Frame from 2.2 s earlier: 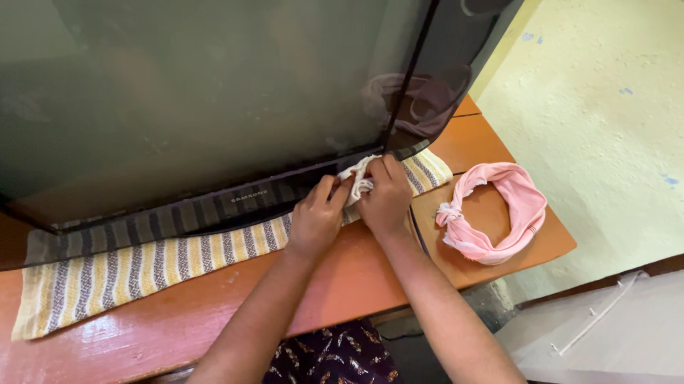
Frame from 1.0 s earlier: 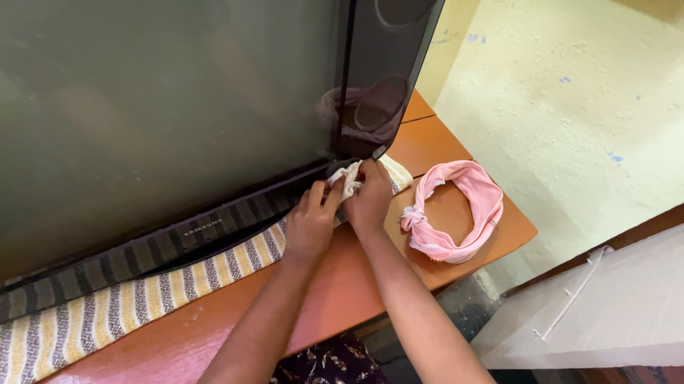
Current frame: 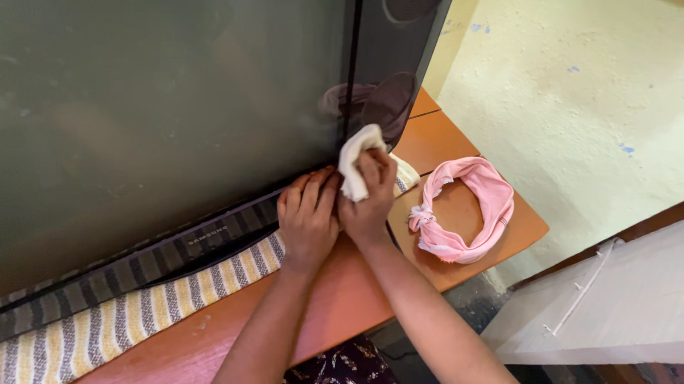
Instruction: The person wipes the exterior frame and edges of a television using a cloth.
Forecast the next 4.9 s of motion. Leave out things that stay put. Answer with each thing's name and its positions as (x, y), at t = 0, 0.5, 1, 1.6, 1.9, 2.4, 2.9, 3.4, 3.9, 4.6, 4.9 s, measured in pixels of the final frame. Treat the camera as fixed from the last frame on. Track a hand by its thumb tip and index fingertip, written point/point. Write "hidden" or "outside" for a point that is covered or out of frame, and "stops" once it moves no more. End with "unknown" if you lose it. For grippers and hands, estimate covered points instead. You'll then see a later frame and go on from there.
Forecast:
white cleaning cloth: (358, 159) (388, 154) (397, 156) (400, 154) (361, 163) (391, 149) (366, 155) (359, 165) (396, 148) (391, 150) (356, 166)
left hand: (328, 198)/(333, 172) (327, 197)/(335, 173) (326, 200)/(332, 187) stops
right hand: (350, 177)/(362, 152) (370, 170)/(393, 145) (378, 161)/(407, 144) (385, 165)/(406, 140) (357, 183)/(364, 153) (377, 162)/(392, 140) (360, 175)/(373, 146) (355, 186)/(370, 154) (380, 157)/(400, 138) (378, 163)/(396, 139) (350, 183)/(358, 155)

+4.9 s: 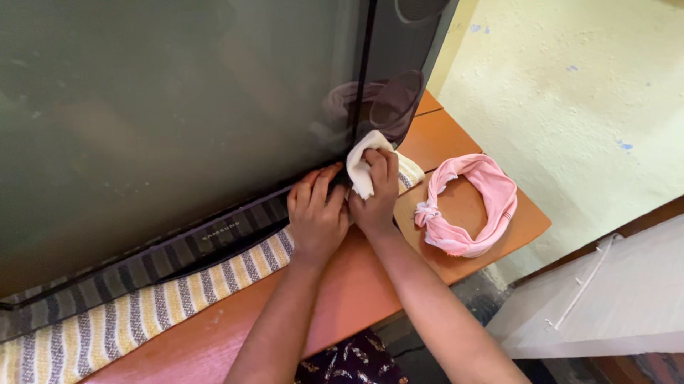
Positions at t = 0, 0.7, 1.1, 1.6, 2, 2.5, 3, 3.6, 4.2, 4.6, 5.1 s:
white cleaning cloth: (364, 160) (371, 159) (398, 138) (377, 143) (379, 153) (396, 137) (376, 139) (364, 154) (375, 156) (388, 139) (371, 147)
right hand: (359, 177)/(367, 149) (364, 174)/(382, 146) (385, 160)/(409, 128) (369, 170)/(380, 135) (368, 170)/(390, 140) (380, 160)/(402, 129) (368, 168)/(380, 134) (356, 175)/(366, 143) (369, 174)/(378, 147) (377, 159)/(390, 131) (364, 170)/(375, 137)

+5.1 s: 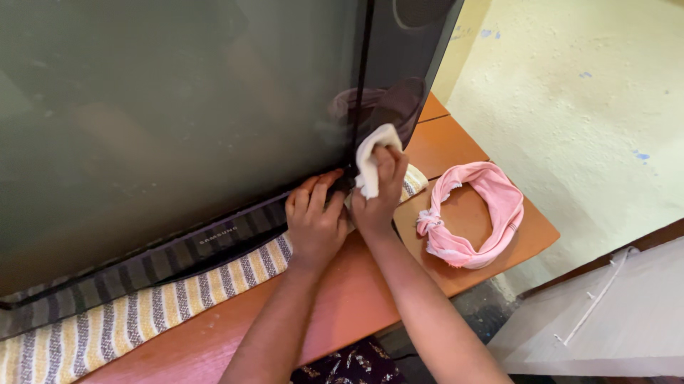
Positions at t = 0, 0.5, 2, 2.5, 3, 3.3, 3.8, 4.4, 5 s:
white cleaning cloth: (373, 156) (374, 166) (352, 171) (303, 191) (303, 205) (275, 217) (253, 236) (227, 235) (242, 233)
left hand: (338, 206)/(339, 193) (335, 208)/(340, 191) (283, 221)/(293, 195) (281, 229)/(294, 203) (283, 226)/(288, 200) (250, 242)/(254, 226) (231, 263)/(231, 245) (195, 258)/(201, 235) (228, 262)/(223, 246)
right hand: (365, 179)/(377, 146) (370, 184)/(376, 157) (344, 183)/(350, 168) (297, 221)/(295, 207) (298, 230)/(296, 212) (286, 243)/(268, 224) (276, 256)/(246, 239) (244, 253)/(220, 232) (247, 252)/(235, 238)

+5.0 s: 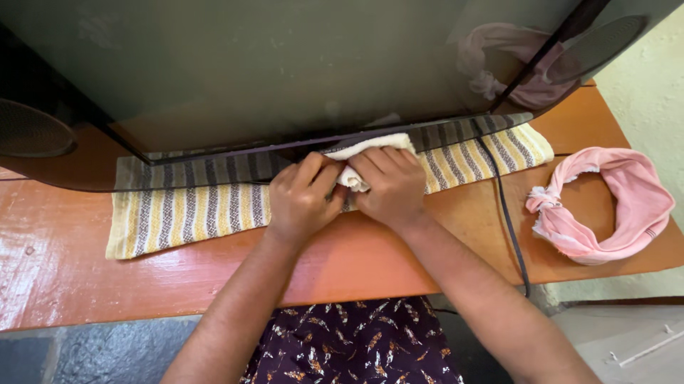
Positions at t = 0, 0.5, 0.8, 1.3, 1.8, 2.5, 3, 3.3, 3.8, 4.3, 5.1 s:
white cleaning cloth: (359, 156) (380, 143) (371, 154) (361, 163) (281, 166) (249, 178) (197, 189) (191, 195) (148, 188) (144, 202) (97, 195)
left hand: (338, 182)/(338, 164) (342, 167)/(350, 149) (345, 176)/(349, 156) (333, 179)/(342, 157) (248, 183)/(254, 160) (213, 189)/(221, 178) (160, 211)/(166, 186) (156, 213)/(165, 195) (112, 209)/(110, 185) (110, 220)/(113, 197) (62, 231)/(58, 195)
right hand: (358, 176)/(351, 159) (381, 157)/(380, 141) (375, 173)/(372, 155) (363, 180)/(361, 160) (298, 184)/(280, 159) (273, 199)/(250, 175) (228, 204)/(198, 178) (222, 211)/(196, 189) (194, 208)/(145, 182) (184, 215)/(149, 193) (122, 213)/(69, 187)

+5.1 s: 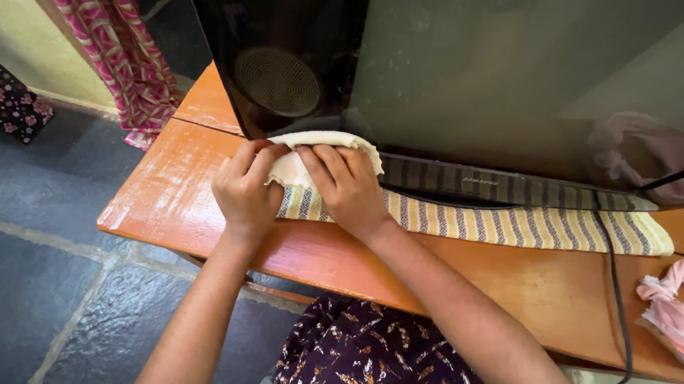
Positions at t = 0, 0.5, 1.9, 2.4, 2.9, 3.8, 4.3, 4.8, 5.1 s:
white cleaning cloth: (308, 155) (306, 163) (385, 166) (432, 169) (466, 173) (488, 177) (517, 180) (547, 184) (550, 184)
left hand: (269, 174)/(283, 147) (269, 175)/(281, 154) (349, 189)/(355, 173) (394, 195)/(400, 178) (429, 202)/(436, 183) (447, 202)/(459, 187) (470, 204)/(487, 188) (497, 208)/(514, 191) (499, 207)/(517, 193)
right hand: (317, 174)/(302, 143) (314, 182)/(300, 157) (383, 190)/(374, 174) (425, 195)/(417, 181) (460, 199)/(454, 187) (478, 202)/(473, 191) (505, 205)/(500, 194) (531, 209)/(528, 200) (540, 210)/(537, 202)

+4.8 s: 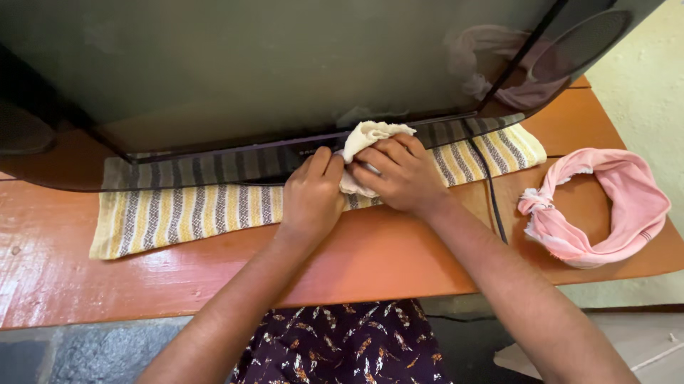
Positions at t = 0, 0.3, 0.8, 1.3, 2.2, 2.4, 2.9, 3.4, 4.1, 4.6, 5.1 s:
white cleaning cloth: (369, 144) (373, 143) (387, 140) (407, 136) (469, 121) (477, 118) (509, 111) (551, 102) (558, 100) outside outside
left hand: (332, 181)/(340, 160) (336, 179)/(346, 160) (352, 178)/(362, 159) (373, 174)/(380, 162) (439, 155)/(440, 153) (446, 153)/(448, 153) (467, 147)/(471, 147) (508, 140)/(515, 133) (465, 116)/(492, 80) (421, 141)/(448, 111) outside
right hand: (361, 175)/(354, 167) (369, 173)/(363, 166) (383, 168)/(380, 160) (404, 163)/(401, 157) (452, 142)/(460, 134) (462, 137)/(470, 132) (496, 126)/(504, 127) (526, 120)/(532, 122) (532, 104)/(565, 94) outside outside

